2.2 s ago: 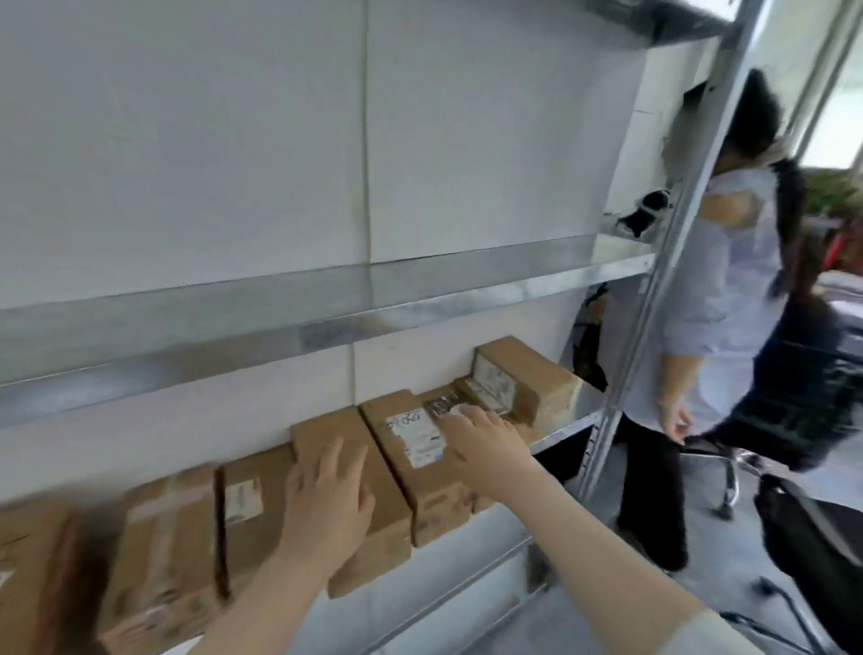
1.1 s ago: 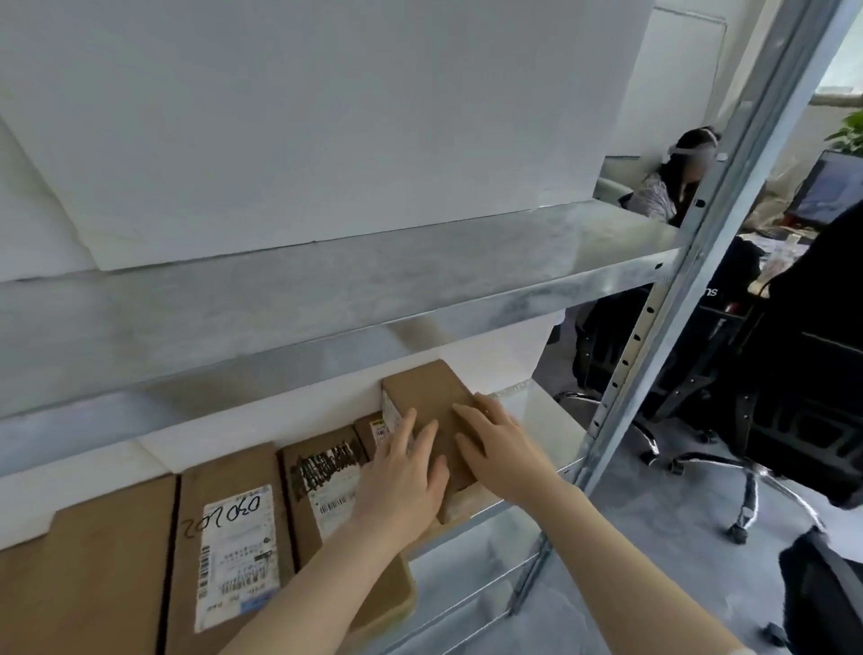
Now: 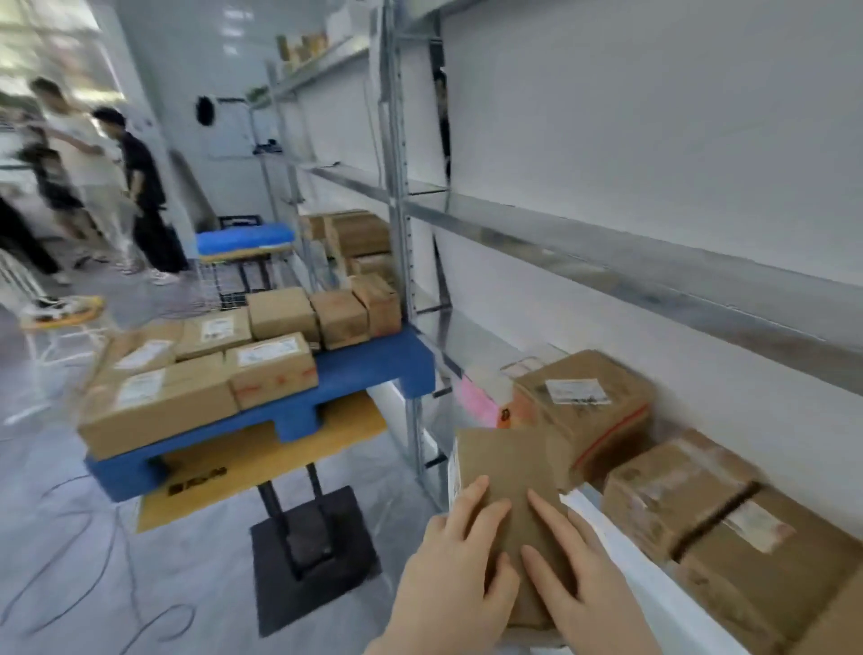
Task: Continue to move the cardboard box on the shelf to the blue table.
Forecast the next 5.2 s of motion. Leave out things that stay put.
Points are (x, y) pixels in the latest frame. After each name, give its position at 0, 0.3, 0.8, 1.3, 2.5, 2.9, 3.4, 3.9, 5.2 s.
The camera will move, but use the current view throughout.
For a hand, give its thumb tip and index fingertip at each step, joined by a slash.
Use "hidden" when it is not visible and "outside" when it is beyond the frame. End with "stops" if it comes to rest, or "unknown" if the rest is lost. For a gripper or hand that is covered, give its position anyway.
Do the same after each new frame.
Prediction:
brown box with white side label: (503, 520) (362, 436) (366, 350) (361, 359) (352, 356) stops
white and pink box: (492, 392) (492, 392) (492, 392) (492, 392) (492, 392) (492, 392) (492, 392) (492, 392) (453, 337)
left hand: (513, 561)/(515, 492) (351, 449)/(359, 411) (370, 348)/(362, 334) (334, 339)/(335, 330) (323, 367)/(326, 349) (322, 373)/(325, 353) (394, 367)/(400, 348) (482, 364)/(495, 350) (444, 331)/(456, 317)
right hand: (516, 550)/(524, 494) (370, 448)/(371, 407) (374, 339)/(370, 324) (370, 345)/(355, 335) (364, 335)/(361, 327) (359, 330)/(360, 323) (450, 332)/(460, 322) (503, 361)/(519, 349) (459, 340)/(468, 322)

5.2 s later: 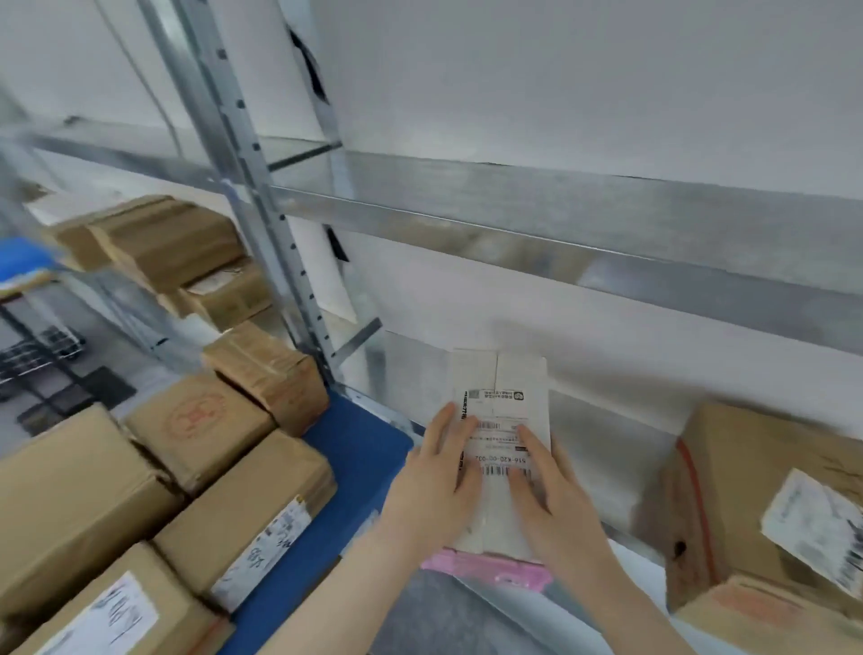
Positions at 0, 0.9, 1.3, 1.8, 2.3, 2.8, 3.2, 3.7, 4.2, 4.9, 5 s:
white and pink box: (496, 462) outside outside outside stops
large brown box with slanted label: (775, 527) (775, 527) (775, 527) (775, 527) (775, 527) (795, 537) (716, 522) (211, 526) outside outside outside
left hand: (475, 457)/(477, 412) outside outside outside (566, 576)/(576, 505) (823, 544)/(804, 487) (727, 529)/(712, 474) (174, 562)/(161, 487) outside outside outside
right hand: (515, 468)/(516, 424) outside outside outside (724, 621)/(739, 553) (862, 548)/(861, 504) (766, 523)/(765, 476) (236, 515)/(226, 447) outside outside outside

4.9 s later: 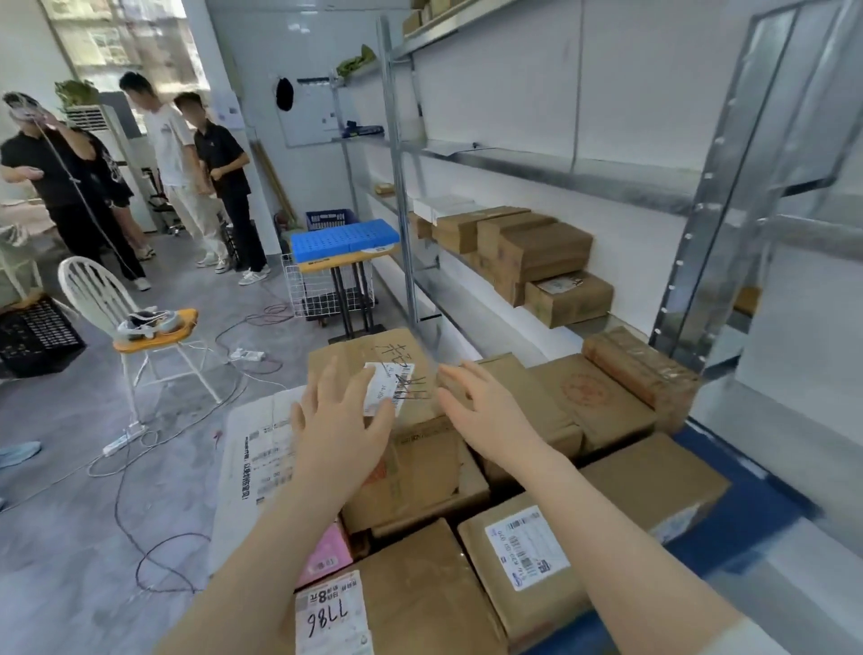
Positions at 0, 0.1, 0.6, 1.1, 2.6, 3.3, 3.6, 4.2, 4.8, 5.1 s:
small brown box with crossed clear tape: outside outside outside outside (652, 388) (490, 421) (471, 410) hidden hidden hidden
left hand: (384, 395)/(376, 363) (464, 388)/(456, 349) outside unknown
right hand: (437, 386)/(437, 357) (511, 403)/(511, 371) outside unknown

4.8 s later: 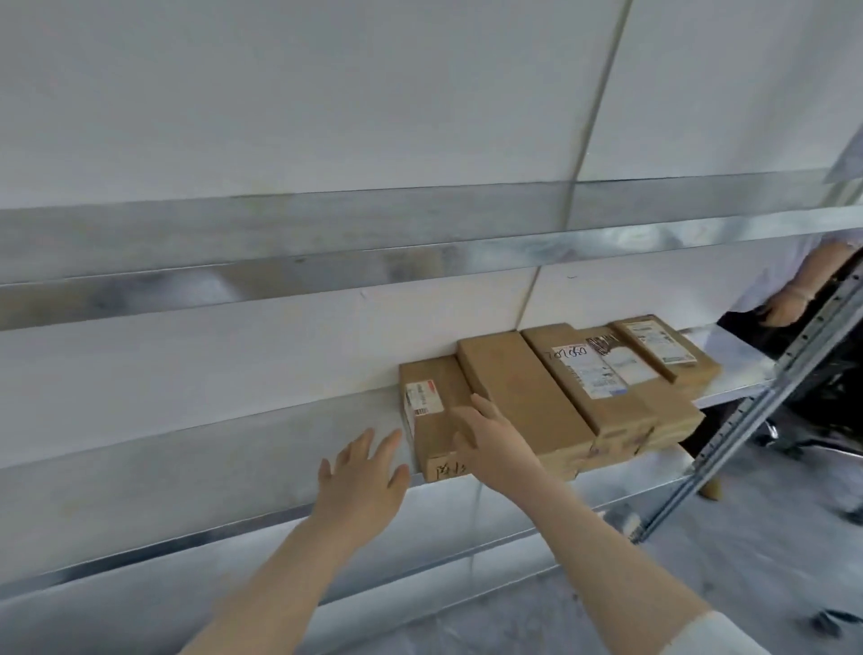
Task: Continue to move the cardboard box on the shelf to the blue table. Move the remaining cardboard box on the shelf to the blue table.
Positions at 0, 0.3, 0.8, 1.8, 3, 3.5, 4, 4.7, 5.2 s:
long plain brown box: (526, 401) (526, 401) (526, 401) (526, 401) (526, 401) (526, 401) (526, 401) (511, 409) (352, 470)
left hand: (402, 459)/(397, 423) (423, 426)/(413, 397) (417, 417)/(407, 391) unknown
right hand: (459, 432)/(451, 407) (450, 415)/(448, 389) (435, 418)/(435, 389) unknown

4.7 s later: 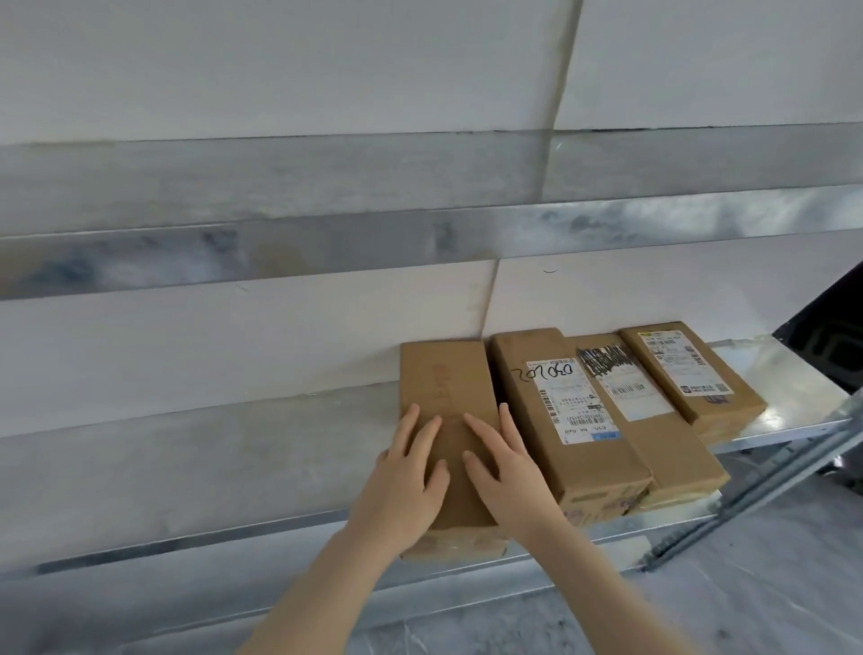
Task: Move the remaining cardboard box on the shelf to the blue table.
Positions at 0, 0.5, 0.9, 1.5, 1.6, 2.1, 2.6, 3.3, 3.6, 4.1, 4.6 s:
long plain brown box: (450, 443) (196, 523) outside hidden hidden outside outside outside stops
left hand: (448, 455)/(439, 410) (162, 552)/(155, 492) outside unknown
right hand: (464, 451)/(463, 411) (190, 531)/(192, 476) outside unknown

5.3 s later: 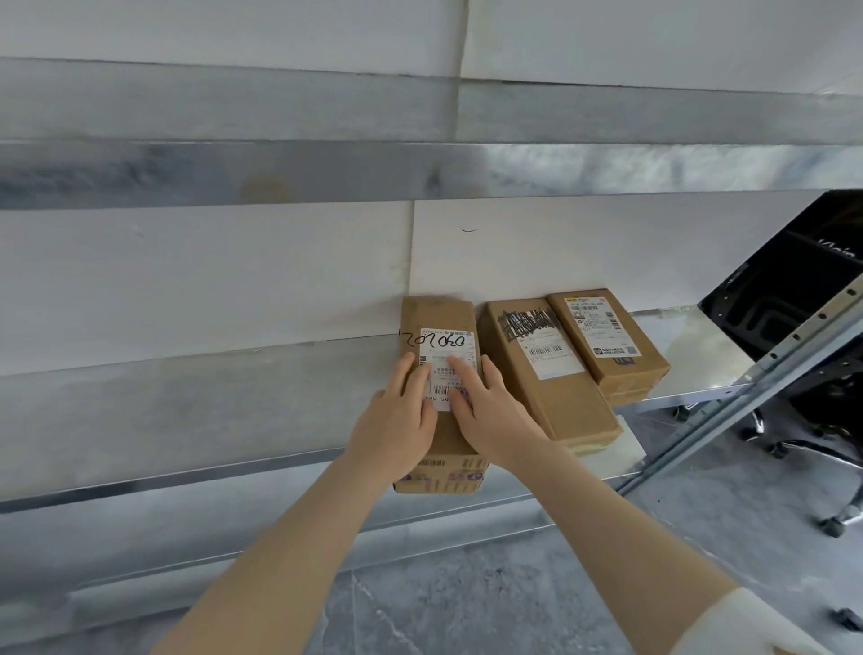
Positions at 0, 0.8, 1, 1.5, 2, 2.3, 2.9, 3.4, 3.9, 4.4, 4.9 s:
brown box marked 202060: (441, 394) outside outside outside outside outside outside outside outside hidden hidden
left hand: (432, 393)/(426, 360) outside unknown
right hand: (450, 387)/(450, 356) outside unknown

